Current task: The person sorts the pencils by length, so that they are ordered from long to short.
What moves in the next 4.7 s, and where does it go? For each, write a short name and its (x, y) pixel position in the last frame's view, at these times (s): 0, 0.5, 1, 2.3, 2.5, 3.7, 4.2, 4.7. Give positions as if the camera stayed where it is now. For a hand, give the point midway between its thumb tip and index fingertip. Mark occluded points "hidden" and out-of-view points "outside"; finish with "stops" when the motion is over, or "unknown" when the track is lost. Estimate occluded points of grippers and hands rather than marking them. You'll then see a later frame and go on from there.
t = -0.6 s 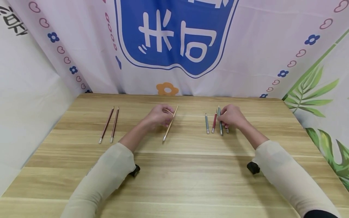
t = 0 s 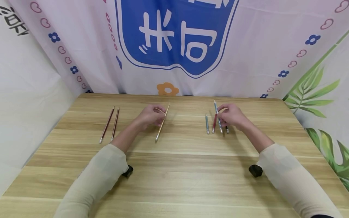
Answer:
long yellow pencil: (162, 122) (154, 122) (148, 122) (135, 125) (133, 125) (124, 125) stops
medium-length teal pencil: (218, 117) (214, 119) (211, 120) (205, 119) (203, 119) (197, 121) (195, 121) (191, 122)
left hand: (161, 115) (152, 115) (146, 115) (133, 115) (131, 116) (122, 118) stops
right hand: (213, 114) (207, 116) (205, 117) (199, 117) (197, 116) (191, 118) (189, 118) (185, 119)

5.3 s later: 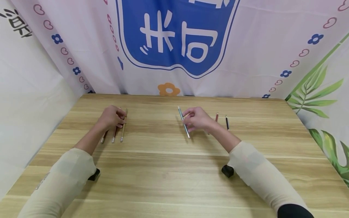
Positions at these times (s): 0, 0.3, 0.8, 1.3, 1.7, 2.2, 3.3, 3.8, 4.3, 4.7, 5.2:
medium-length teal pencil: (184, 122) (179, 122) (174, 123) (167, 124) (162, 124) (158, 125) (149, 127) (143, 126) (139, 125) (137, 125) (136, 124)
right hand: (178, 120) (173, 120) (168, 121) (161, 122) (156, 122) (152, 123) (142, 125) (137, 124) (132, 123) stops

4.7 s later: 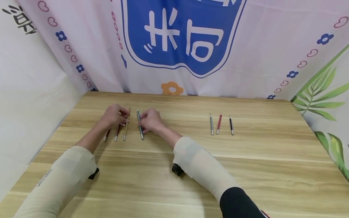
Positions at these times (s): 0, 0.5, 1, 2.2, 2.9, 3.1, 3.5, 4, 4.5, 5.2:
left hand: (125, 118) (125, 118) (125, 118) (125, 119) (125, 118) (125, 119) (126, 119) (126, 116) (134, 112) (154, 114)
right hand: (134, 121) (132, 121) (131, 120) (130, 119) (130, 119) (130, 119) (136, 121) (147, 122) (163, 122) (182, 123)

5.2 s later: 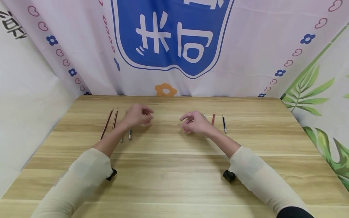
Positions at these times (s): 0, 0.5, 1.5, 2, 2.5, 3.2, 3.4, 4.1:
left hand: (148, 116) (166, 118) (191, 120) (202, 121) (207, 120) (211, 120) stops
right hand: (176, 124) (186, 120) (203, 116) (211, 115) (217, 115) (217, 112) stops

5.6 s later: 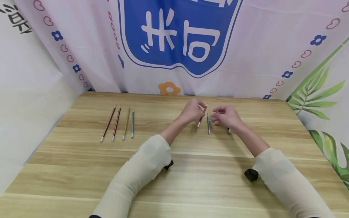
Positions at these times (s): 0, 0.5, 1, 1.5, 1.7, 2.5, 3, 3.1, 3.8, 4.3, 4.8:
short red pencil: (202, 116) (195, 116) (186, 116) (179, 116) (176, 117) (167, 117) (160, 117) (159, 117) (148, 118) (146, 119) (141, 121)
short teal pencil: (208, 124) (209, 124) (209, 124) (209, 124) (210, 125) (206, 124) (200, 123) (199, 123) (193, 123) (189, 123) (183, 122)
left hand: (200, 112) (192, 112) (183, 112) (177, 113) (174, 114) (165, 113) (158, 113) (156, 113) (145, 114) (143, 114) (138, 115)
right hand: (208, 113) (204, 117) (203, 119) (202, 119) (201, 118) (197, 116) (193, 117) (192, 117) (185, 117) (181, 116) (176, 116)

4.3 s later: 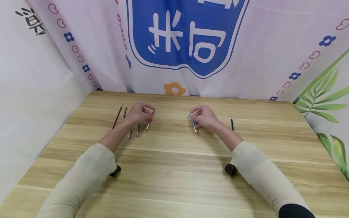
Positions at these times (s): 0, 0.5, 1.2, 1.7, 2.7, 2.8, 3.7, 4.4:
short teal pencil: (193, 122) (188, 122) (187, 121) (187, 121) (177, 123) (176, 123) (166, 123) (160, 124)
right hand: (185, 116) (181, 116) (181, 115) (180, 115) (170, 117) (169, 117) (160, 117) (154, 118)

